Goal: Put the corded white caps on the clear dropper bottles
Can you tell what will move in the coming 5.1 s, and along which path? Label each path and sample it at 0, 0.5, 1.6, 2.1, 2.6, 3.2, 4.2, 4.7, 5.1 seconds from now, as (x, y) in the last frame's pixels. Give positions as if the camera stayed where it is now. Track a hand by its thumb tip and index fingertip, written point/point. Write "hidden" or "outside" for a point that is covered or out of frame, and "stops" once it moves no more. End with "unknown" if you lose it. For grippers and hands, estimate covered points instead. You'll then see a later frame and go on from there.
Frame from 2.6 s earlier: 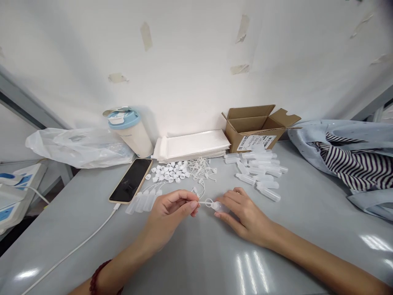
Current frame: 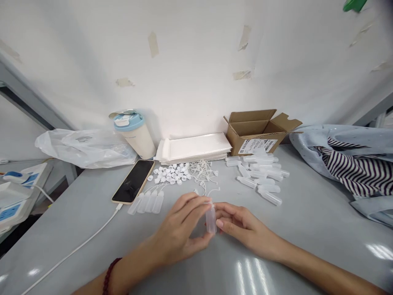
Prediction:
clear dropper bottle: (211, 220) (167, 203) hidden (166, 203) stops
corded white cap: (211, 203) (168, 191) hidden (167, 192) stops
clear dropper bottle: (247, 182) (247, 182) (247, 182) (245, 182) (244, 184) (227, 198) (218, 221) (221, 227) (217, 223)
corded white cap: (197, 192) (197, 192) (197, 192) (197, 195) (198, 198) (205, 212) (211, 217) (214, 222) (210, 219)
left hand: (207, 223)/(216, 206) (168, 211)/(172, 198) (183, 199)/(184, 192) (195, 203)/(201, 196) (185, 203)/(199, 202) (200, 211)/(210, 211) (209, 220)/(214, 219) (214, 231)/(215, 225) (211, 225)/(216, 220)
right hand: (217, 222)/(205, 216) (217, 218)/(208, 210) (221, 207)/(215, 204) (243, 184)/(237, 178) (247, 184)/(239, 182) (229, 200)/(219, 194) (219, 227)/(207, 215) (214, 232)/(214, 224) (216, 231)/(209, 216)

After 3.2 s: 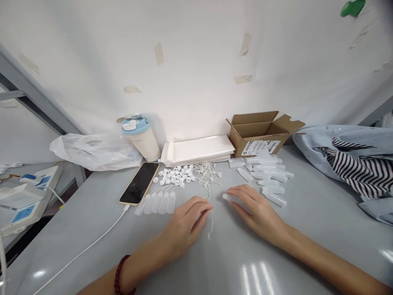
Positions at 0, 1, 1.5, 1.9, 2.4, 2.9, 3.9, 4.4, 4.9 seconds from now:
clear dropper bottle: (232, 199) (224, 221) (227, 227) (225, 223) (226, 221) (213, 214) (179, 205) stops
corded white cap: (211, 213) (217, 217) (220, 223) (217, 219) (221, 207) (210, 198) (183, 189) stops
left hand: (205, 212)/(215, 212) (215, 221)/(219, 220) (220, 231)/(220, 226) (217, 226)/(221, 221) (222, 234)/(222, 212) (208, 222)/(213, 203) (175, 210)/(185, 197) (175, 207)/(185, 196) (176, 211)/(184, 199)
right hand: (233, 202)/(223, 195) (224, 228)/(212, 216) (219, 232)/(219, 225) (222, 231)/(214, 216) (223, 221)/(219, 209) (223, 223)/(219, 208) (226, 219)/(222, 207) (227, 220)/(222, 210) (226, 220)/(221, 212)

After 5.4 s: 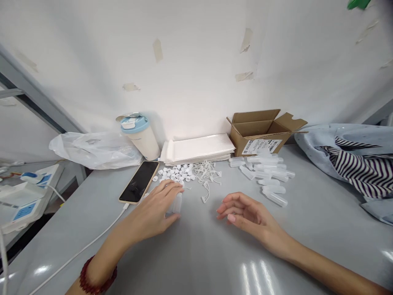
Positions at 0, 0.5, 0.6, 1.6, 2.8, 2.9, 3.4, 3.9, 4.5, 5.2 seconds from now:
clear dropper bottle: (276, 199) (269, 189) (269, 189) (252, 210) (224, 229) (224, 229) (223, 224) (222, 225) (217, 225) (185, 204)
corded white cap: (204, 199) (204, 200) (204, 200) (204, 204) (218, 218) (219, 218) (220, 212) (220, 211) (217, 211) (187, 190)
left hand: (178, 211)/(186, 194) (204, 215)/(207, 203) (205, 215)/(209, 205) (204, 214)/(210, 217) (209, 228)/(222, 225) (210, 229)/(223, 226) (213, 236)/(226, 225) (216, 234)/(226, 217) (215, 234)/(224, 217) (182, 211)/(188, 197)
right hand: (228, 214)/(224, 206) (259, 188)/(257, 184) (262, 190)/(260, 185) (243, 212)/(240, 208) (223, 229)/(219, 221) (224, 226)/(219, 219) (222, 228)/(218, 216) (225, 223)/(214, 216) (223, 228)/(211, 218) (223, 226)/(219, 223)

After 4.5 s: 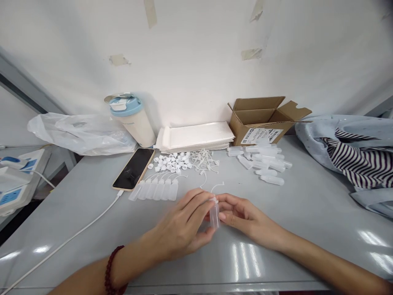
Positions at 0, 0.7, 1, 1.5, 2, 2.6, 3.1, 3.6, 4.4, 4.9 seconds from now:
clear dropper bottle: (214, 213) (182, 191) stops
corded white cap: (214, 199) (183, 178) (183, 178) hidden hidden hidden (182, 181) stops
clear dropper bottle: (272, 179) (272, 179) (272, 179) (272, 179) (272, 179) (272, 179) (272, 179) (267, 184) (223, 211) (221, 216)
corded white cap: (202, 172) (202, 172) (202, 172) (202, 172) (202, 172) (202, 172) (216, 193) (206, 195) (214, 209) (214, 213)
left hand: (211, 220)/(221, 205) (178, 199)/(184, 185) (175, 197)/(185, 185) (176, 197)/(188, 181) (202, 200)/(200, 180) (216, 199)/(208, 179) (209, 198)/(219, 199) (204, 195)/(207, 194) (213, 205)/(213, 206) (215, 205)/(215, 209)
right hand: (219, 215)/(207, 205) (219, 213)/(215, 210) (219, 213)/(215, 210) (218, 211)/(215, 209) (232, 187)/(228, 185) (259, 168)/(253, 166) (286, 175)/(277, 179) (271, 185)/(266, 186) (224, 215)/(215, 207) (224, 220)/(209, 210)

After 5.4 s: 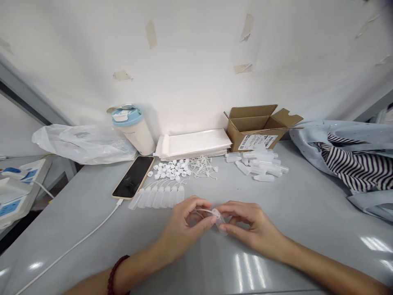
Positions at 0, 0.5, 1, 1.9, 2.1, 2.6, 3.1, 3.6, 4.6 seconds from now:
clear dropper bottle: (220, 221) (219, 220) (220, 222) (211, 210) (192, 193) (188, 196) stops
corded white cap: (216, 212) (217, 204) (219, 208) (208, 196) (190, 182) (188, 184) (188, 187) stops
left hand: (214, 215)/(213, 208) (221, 236)/(221, 212) (216, 228)/(222, 215) (209, 215)/(212, 201) (193, 199)/(193, 185) (187, 204)/(191, 188) (183, 205)/(191, 190) (191, 207)/(195, 188) (206, 167)/(210, 169)
right hand: (220, 226)/(212, 217) (219, 217)/(213, 210) (219, 223)/(217, 214) (216, 218)/(213, 210) (219, 215)/(216, 210) (219, 213)/(218, 211) (221, 211)/(219, 209) (244, 177)/(242, 173) (246, 172)/(242, 178)

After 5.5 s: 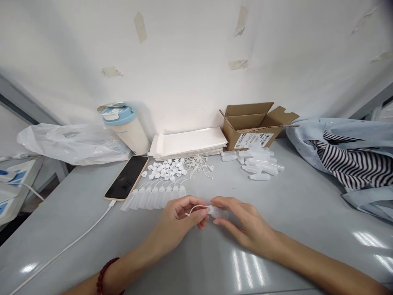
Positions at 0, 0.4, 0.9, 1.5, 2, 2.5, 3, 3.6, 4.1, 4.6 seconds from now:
clear dropper bottle: (219, 212) (219, 216) (217, 215) (217, 220) (198, 200) (191, 198) stops
corded white cap: (208, 209) (211, 211) (211, 210) (215, 204) (197, 188) (191, 185) stops
left hand: (207, 209)/(209, 211) (210, 216)/(212, 217) (212, 218)/(213, 216) (219, 233)/(220, 209) (199, 205)/(203, 191) (191, 203)/(195, 193) (188, 204)/(195, 191) (186, 205)/(195, 191) (190, 187)/(195, 180) (204, 166)/(204, 169)
right hand: (217, 220)/(210, 204) (217, 223)/(212, 212) (215, 221)/(212, 213) (217, 208)/(208, 208) (218, 206)/(212, 193) (217, 206)/(211, 196) (217, 207)/(211, 196) (218, 206)/(211, 196) (238, 177)/(234, 173) (263, 179)/(250, 175)

